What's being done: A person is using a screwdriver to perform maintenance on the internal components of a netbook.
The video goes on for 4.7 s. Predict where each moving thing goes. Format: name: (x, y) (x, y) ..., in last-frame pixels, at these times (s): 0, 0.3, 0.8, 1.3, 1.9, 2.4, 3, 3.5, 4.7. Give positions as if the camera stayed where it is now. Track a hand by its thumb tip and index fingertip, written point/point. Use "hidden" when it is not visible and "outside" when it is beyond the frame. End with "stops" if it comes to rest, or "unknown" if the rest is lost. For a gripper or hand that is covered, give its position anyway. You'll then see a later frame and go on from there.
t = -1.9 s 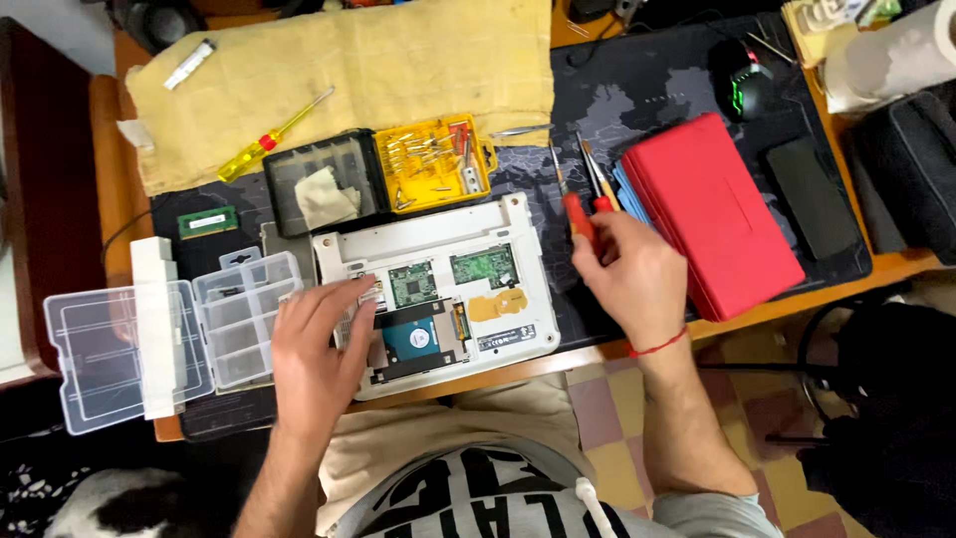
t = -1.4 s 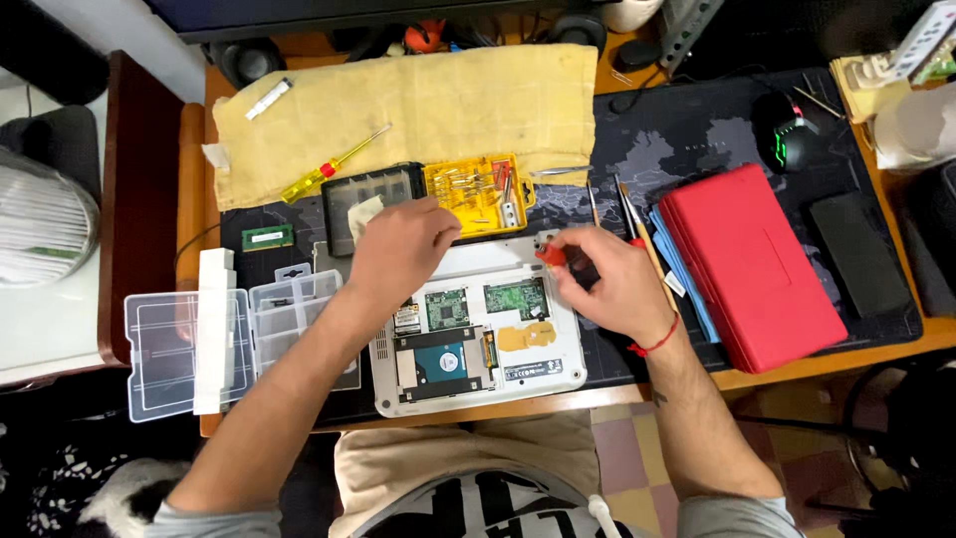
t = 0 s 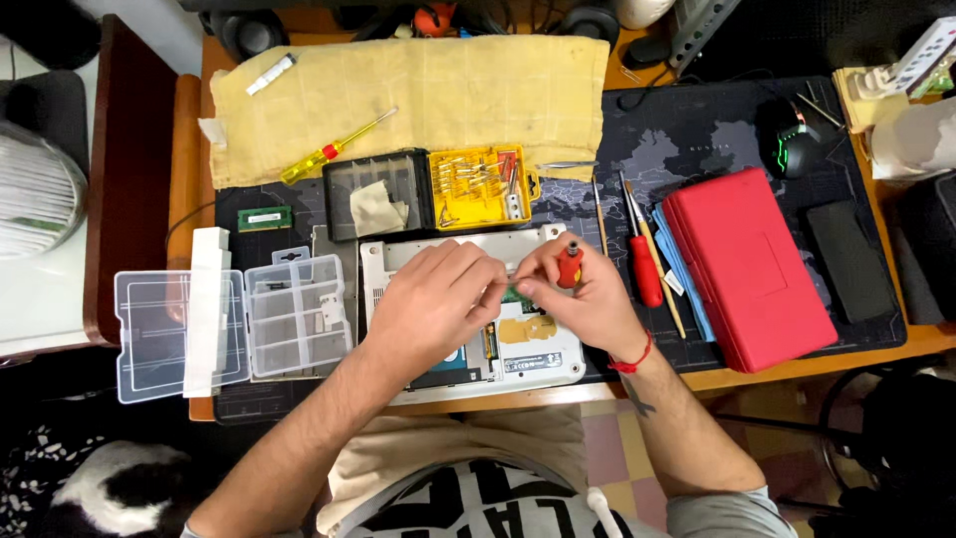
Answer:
red and yellow screwdriver: (569, 266) (572, 264) (566, 266) (565, 270) (574, 246) (581, 252) stops
left hand: (485, 273)/(489, 287) (470, 272)/(483, 273) (504, 288)/(506, 278) (503, 289)/(505, 276) (455, 209)/(461, 210) (498, 210)/(495, 207) (494, 209)/(493, 207) (448, 195)/(447, 197) (451, 225)/(446, 231)
right hand: (517, 283)/(550, 283) (521, 281)/(554, 279) (514, 286)/(547, 286) (512, 292)/(547, 291) (535, 254)/(561, 263) (542, 257)/(567, 268) stops

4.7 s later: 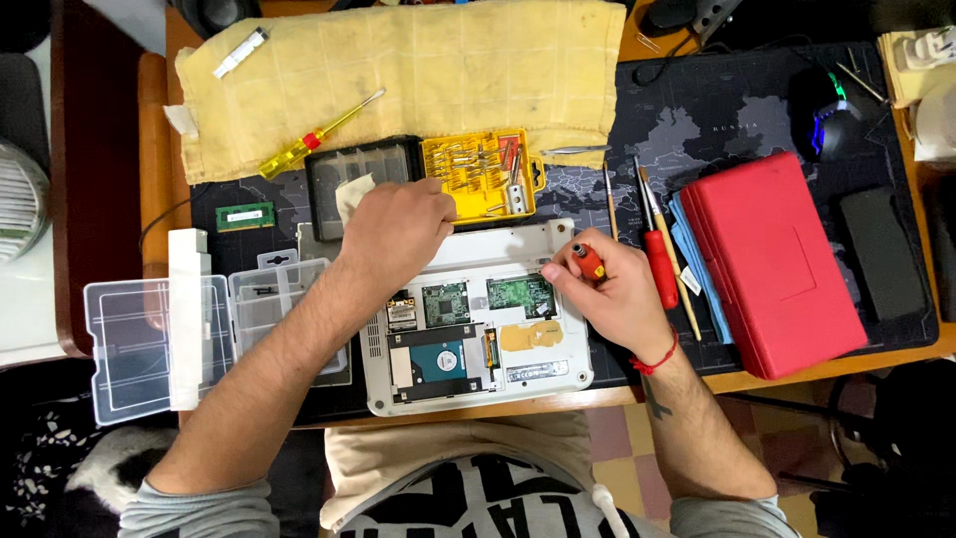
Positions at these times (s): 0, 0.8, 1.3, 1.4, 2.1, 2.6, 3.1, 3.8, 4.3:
red and yellow screwdriver: (589, 263) (588, 262) (589, 264) (588, 263) (587, 263) (561, 260) (524, 309) (503, 330) (489, 339)
small metal screwdriver bit: hidden hidden hidden hidden hidden hidden (491, 290) (446, 314) (432, 325)
left hand: (447, 221)/(441, 227) (445, 225)/(441, 230) (448, 220)/(441, 222) (451, 221)/(445, 225) (459, 207)/(454, 213) (475, 193)/(469, 204) (481, 294)/(482, 282) (442, 315)/(445, 308) (429, 327)/(429, 316)
right hand: (549, 266)/(577, 281) (550, 267)/(576, 280) (550, 267)/(575, 280) (551, 267)/(576, 280) (550, 267)/(577, 282) (559, 260)/(549, 256) (519, 313)/(509, 306) (488, 338)/(485, 314) (472, 341)/(470, 327)

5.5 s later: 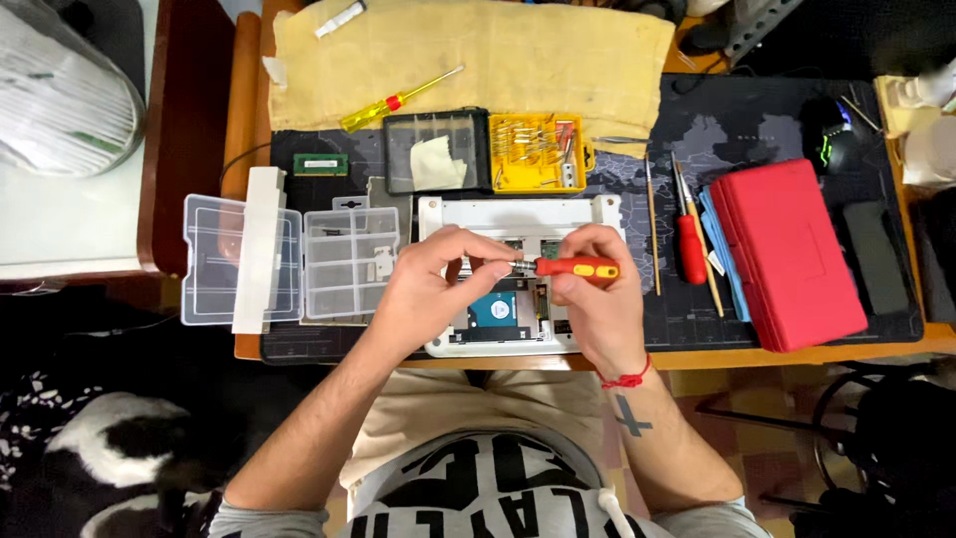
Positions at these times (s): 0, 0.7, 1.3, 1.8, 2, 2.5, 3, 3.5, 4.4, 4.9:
red and yellow screwdriver: (577, 269) (552, 224) (523, 222) (530, 221) (538, 217) (542, 218) stops
small metal screwdriver bit: (509, 263) (483, 231) (460, 235) (467, 230) (473, 222) stops
left hand: (507, 265)/(512, 259) (434, 232)/(442, 230) (431, 243)/(444, 244) (432, 237)/(449, 239) (433, 240)/(445, 245) (436, 243)/(445, 247) (435, 240)/(444, 246) (435, 254)/(438, 253) (455, 274)/(454, 269) (464, 287)/(464, 265)
right hand: (552, 276)/(571, 245) (525, 243)/(532, 215) (500, 239)/(502, 215) (507, 235)/(511, 211) (514, 230)/(520, 206) (518, 231)/(524, 208) stops

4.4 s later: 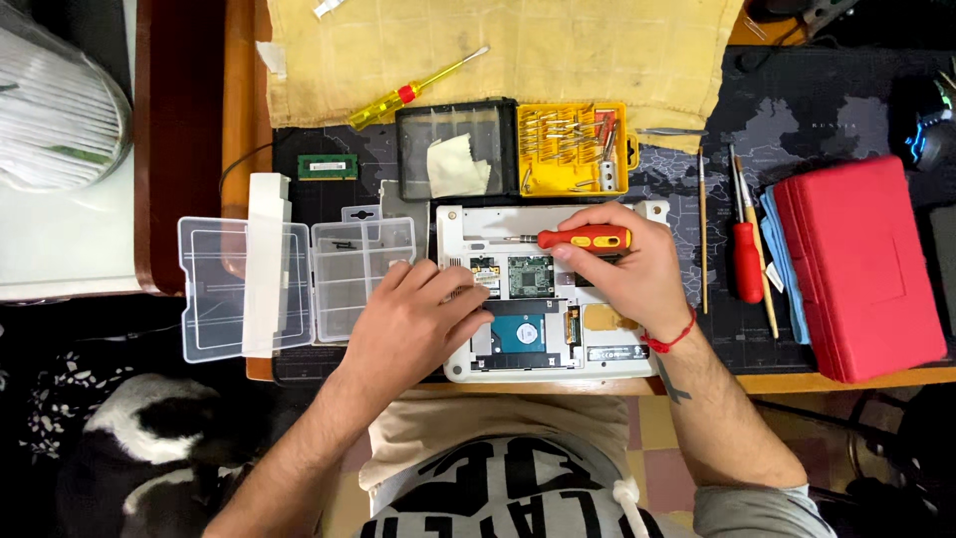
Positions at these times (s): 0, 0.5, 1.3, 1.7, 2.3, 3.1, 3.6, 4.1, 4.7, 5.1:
red and yellow screwdriver: (584, 239) (584, 241) (611, 253) (621, 259) (617, 257) (622, 252) (623, 252) (621, 253) (594, 247) (498, 267)
small metal screwdriver bit: (508, 239) (507, 241) (533, 247) (541, 251) (537, 248) (545, 244) (546, 244) (545, 243) (509, 244) (426, 286)
left hand: (479, 301)/(478, 297) (489, 314)/(489, 290) (465, 405)/(499, 301) (470, 412)/(507, 303) (501, 294)/(504, 275) (518, 309)/(508, 276) (534, 311)/(512, 276) (536, 312)/(510, 276) (438, 334)/(434, 324) (347, 325)/(342, 300)
right hand: (554, 251)/(565, 225) (555, 252)/(564, 225) (580, 262)/(590, 237) (588, 264)/(598, 239) (584, 265)/(597, 240) (591, 262)/(605, 238) (592, 262)/(604, 237) (590, 259)/(603, 235) (582, 257)/(594, 232) (486, 289)/(487, 248)

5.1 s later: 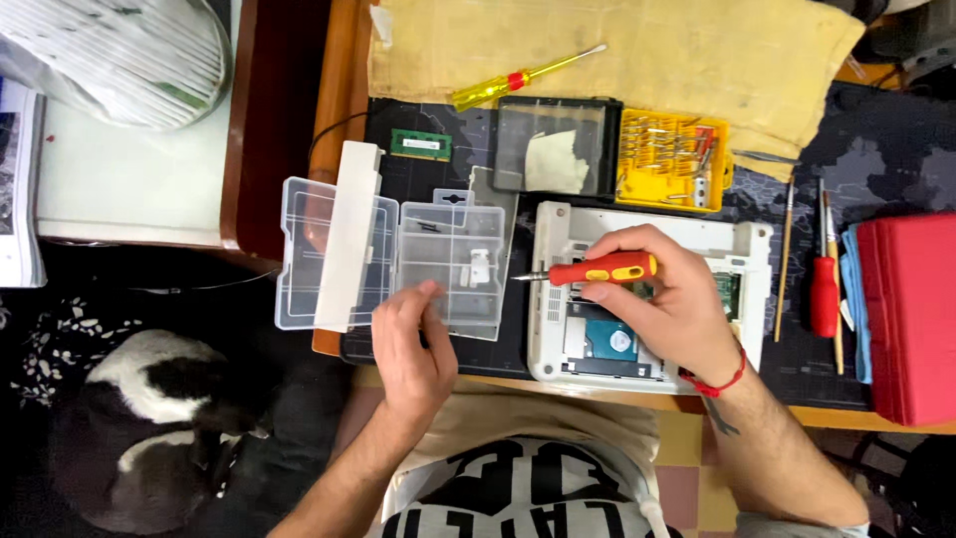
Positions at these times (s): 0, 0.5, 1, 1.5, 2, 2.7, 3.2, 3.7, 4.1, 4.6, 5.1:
red and yellow screwdriver: (602, 269) (539, 269) (530, 268) (580, 260) (673, 287) (710, 299) (728, 295) (723, 246) (705, 245) (703, 253) (711, 247)
small metal screwdriver bit: (521, 278) (479, 269) (477, 260) (508, 263) (582, 288) (622, 300) (643, 292) (636, 262) (622, 263) (621, 261) (628, 254)
left hand: (429, 307)/(434, 282) (442, 313)/(436, 289) (443, 313)/(440, 288) (446, 316)/(455, 299) (566, 308)/(563, 283) (611, 309)/(618, 304) (610, 304)/(623, 308) (591, 280)/(601, 274) (599, 269)/(620, 265) (606, 271)/(628, 264) (587, 273)/(604, 267)
right hand: (585, 289)/(593, 248) (528, 286)/(525, 252) (514, 289)/(517, 257) (565, 284)/(568, 244) (661, 308)/(667, 270) (696, 309)/(699, 277) (716, 307)/(718, 278) (709, 264)/(710, 225) (691, 265)/(691, 230) (690, 266)/(696, 232) (700, 261)/(705, 231)

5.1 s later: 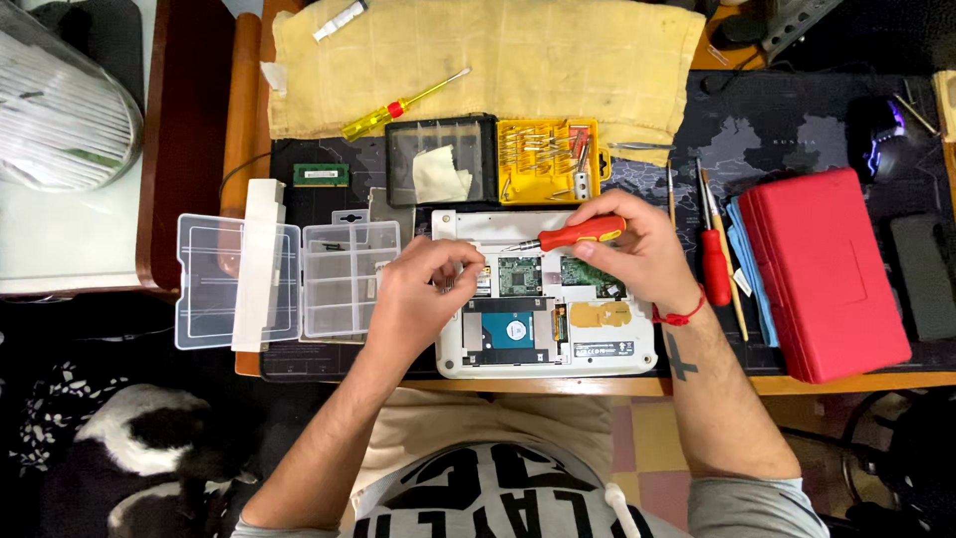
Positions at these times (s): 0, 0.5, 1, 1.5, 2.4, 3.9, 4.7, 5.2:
red and yellow screwdriver: (581, 232) (588, 229) (587, 231) (584, 231) (573, 255) (587, 258) (586, 260) (583, 265)
small metal screwdriver bit: (509, 248) (514, 242) (517, 240) (517, 240) (500, 267) (509, 265) stops
left hand: (470, 269)/(479, 261) (471, 259)/(481, 255) (466, 274)/(476, 275) (445, 271)/(458, 266) (478, 257)/(486, 260) (498, 274)/(485, 255) stops
right hand: (573, 245)/(574, 218) (578, 243)/(582, 213) (579, 246)/(583, 216) (577, 244)/(580, 217) (558, 268)/(561, 244) (572, 270)/(580, 246) (570, 272)/(577, 246) (562, 272)/(568, 252)

